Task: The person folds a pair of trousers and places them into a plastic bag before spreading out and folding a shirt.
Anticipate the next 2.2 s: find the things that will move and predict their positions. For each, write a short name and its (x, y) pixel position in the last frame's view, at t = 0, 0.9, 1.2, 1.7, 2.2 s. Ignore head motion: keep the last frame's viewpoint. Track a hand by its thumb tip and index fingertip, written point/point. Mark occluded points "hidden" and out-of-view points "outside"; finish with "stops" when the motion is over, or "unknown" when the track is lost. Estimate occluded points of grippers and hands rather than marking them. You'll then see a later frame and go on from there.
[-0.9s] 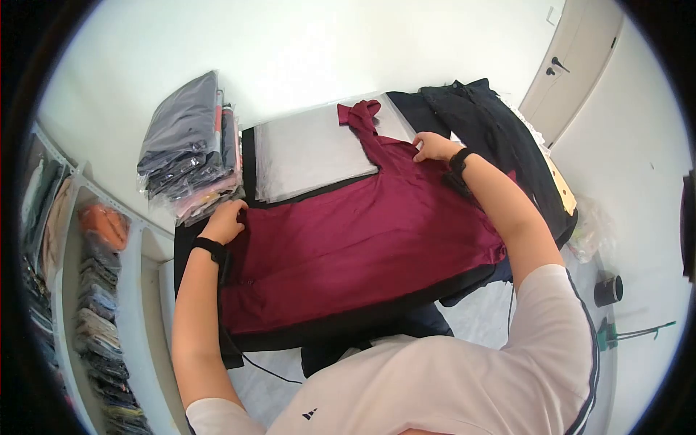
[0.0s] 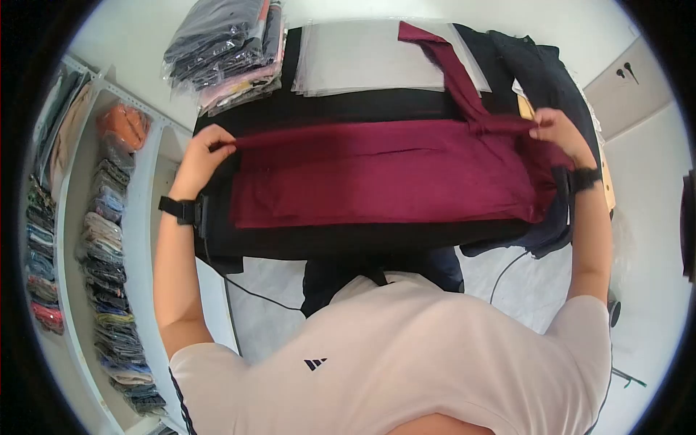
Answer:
burgundy long-sleeved shirt: (391, 174) (420, 177) (433, 169) (448, 169) (445, 164)
left hand: (231, 149)/(230, 142) (321, 117)/(330, 98) (424, 62)/(425, 53) (426, 45)/(427, 41) (428, 48)/(433, 45)
right hand: (531, 135)/(536, 131) (532, 136)/(529, 128) (532, 145)/(531, 138) (526, 151)/(530, 140) (523, 149)/(528, 140)

